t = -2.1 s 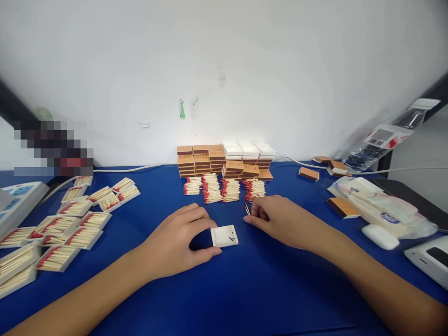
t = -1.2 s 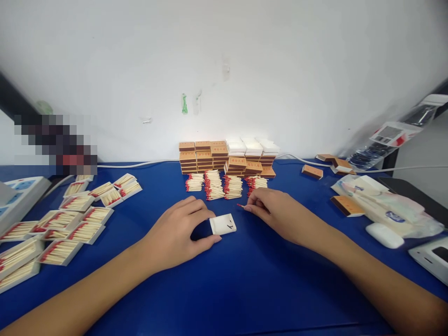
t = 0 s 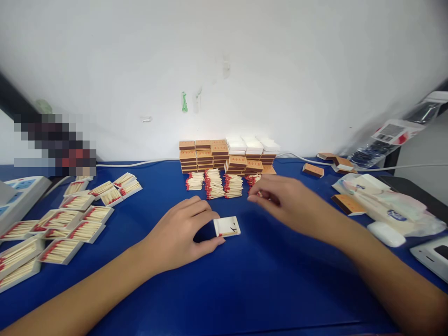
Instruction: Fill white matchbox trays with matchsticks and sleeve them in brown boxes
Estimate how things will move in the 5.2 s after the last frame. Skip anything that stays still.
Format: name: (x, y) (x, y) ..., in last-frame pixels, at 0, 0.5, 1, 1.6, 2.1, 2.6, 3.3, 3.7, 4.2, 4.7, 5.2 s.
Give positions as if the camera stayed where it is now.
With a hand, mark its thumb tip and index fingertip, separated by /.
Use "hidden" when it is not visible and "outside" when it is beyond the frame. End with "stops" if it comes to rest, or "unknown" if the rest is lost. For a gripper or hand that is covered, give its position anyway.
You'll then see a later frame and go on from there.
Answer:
few red-tipped matchsticks: (256, 195) (261, 203) (265, 202) (257, 205) (243, 214) (229, 235) (228, 235) (225, 233) stops
right hand: (252, 200)/(255, 205) (266, 202)/(271, 208) (270, 202)/(272, 206) (258, 204)/(266, 210) (246, 213)/(254, 218) (235, 231)/(241, 236) (233, 229)/(237, 235) (252, 203)/(255, 205) (266, 199)/(271, 204) (270, 198)/(270, 203) (274, 202)/(276, 206)

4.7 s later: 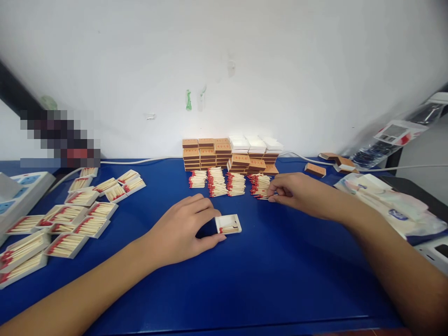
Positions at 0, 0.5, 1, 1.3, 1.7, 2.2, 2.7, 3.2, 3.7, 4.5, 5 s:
few red-tipped matchsticks: hidden hidden (268, 197) (264, 199) (234, 216) (232, 224) hidden hidden hidden hidden hidden
few red-tipped matchsticks: hidden hidden hidden hidden hidden hidden hidden (236, 197) (236, 200) (236, 200) (228, 223)
right hand: (273, 196)/(272, 201) (276, 200)/(278, 204) (276, 199)/(278, 201) (272, 201)/(275, 205) (245, 214)/(247, 219) (240, 221)/(242, 226) (244, 197)/(241, 197) (243, 197)/(243, 198) (244, 200)/(245, 204) (242, 200)/(246, 203) (230, 218)/(234, 221)

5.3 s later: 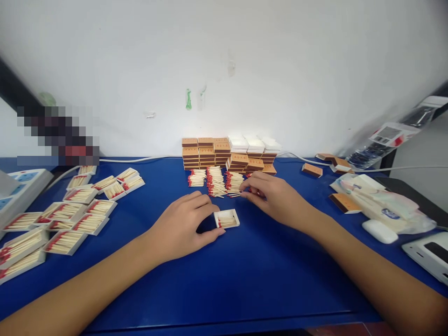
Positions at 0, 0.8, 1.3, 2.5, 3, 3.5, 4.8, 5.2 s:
few red-tipped matchsticks: (235, 193) (225, 210) hidden hidden hidden hidden hidden hidden
few red-tipped matchsticks: hidden hidden (222, 197) (226, 201) (223, 216) hidden hidden hidden
few red-tipped matchsticks: hidden hidden hidden hidden hidden (234, 192) (235, 201) (233, 203)
right hand: (243, 193)/(241, 194) (232, 205)/(233, 209) (228, 199)/(224, 197) (232, 199)/(234, 200) (230, 208)/(232, 211) (242, 191)/(241, 193) (246, 197)/(249, 203) (239, 200)/(242, 205)

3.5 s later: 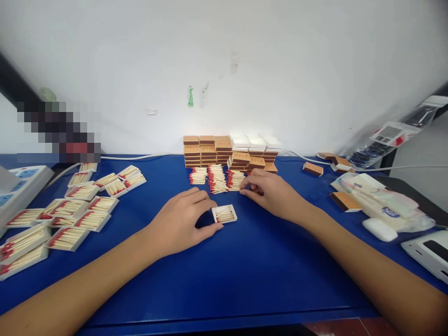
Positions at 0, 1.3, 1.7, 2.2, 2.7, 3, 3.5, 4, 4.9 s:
few red-tipped matchsticks: (236, 189) (237, 199) (235, 200) (224, 215) (224, 216) (225, 215) hidden hidden hidden
few red-tipped matchsticks: hidden hidden hidden hidden hidden hidden (233, 193) (222, 215) hidden
right hand: (244, 189)/(243, 191) (248, 195)/(251, 201) (241, 198)/(243, 203) (232, 211)/(231, 213) (234, 208)/(234, 212) (234, 211)/(230, 215) (242, 193)/(241, 196) (232, 208)/(232, 212) (244, 192)/(245, 195)

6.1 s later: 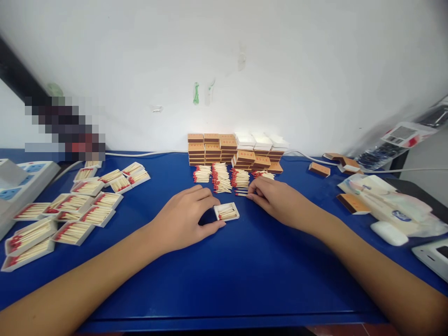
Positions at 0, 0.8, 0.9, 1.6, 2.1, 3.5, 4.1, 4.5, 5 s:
few red-tipped matchsticks: (242, 194) (229, 213) hidden hidden hidden hidden hidden hidden hidden
few red-tipped matchsticks: hidden hidden hidden (240, 190) (240, 191) (229, 209) hidden hidden hidden
right hand: (250, 194)/(253, 197) (240, 202)/(239, 204) (247, 193)/(245, 195) (249, 191)/(247, 192) (249, 191)/(251, 194) (241, 200)/(242, 205) (246, 191)/(241, 191) (246, 191)/(246, 193) (247, 191)/(244, 193)

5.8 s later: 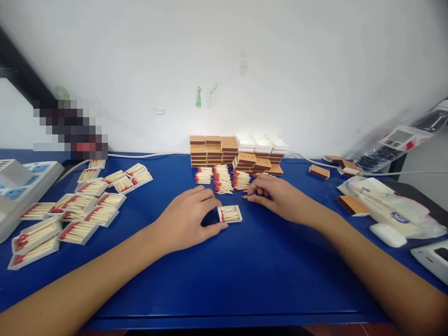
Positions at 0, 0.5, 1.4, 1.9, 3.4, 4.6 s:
right hand: (248, 196)/(251, 198) (248, 200)/(252, 200) (250, 201)/(254, 205) (246, 200)/(250, 202) (253, 195)/(256, 200) (254, 188)/(255, 191)

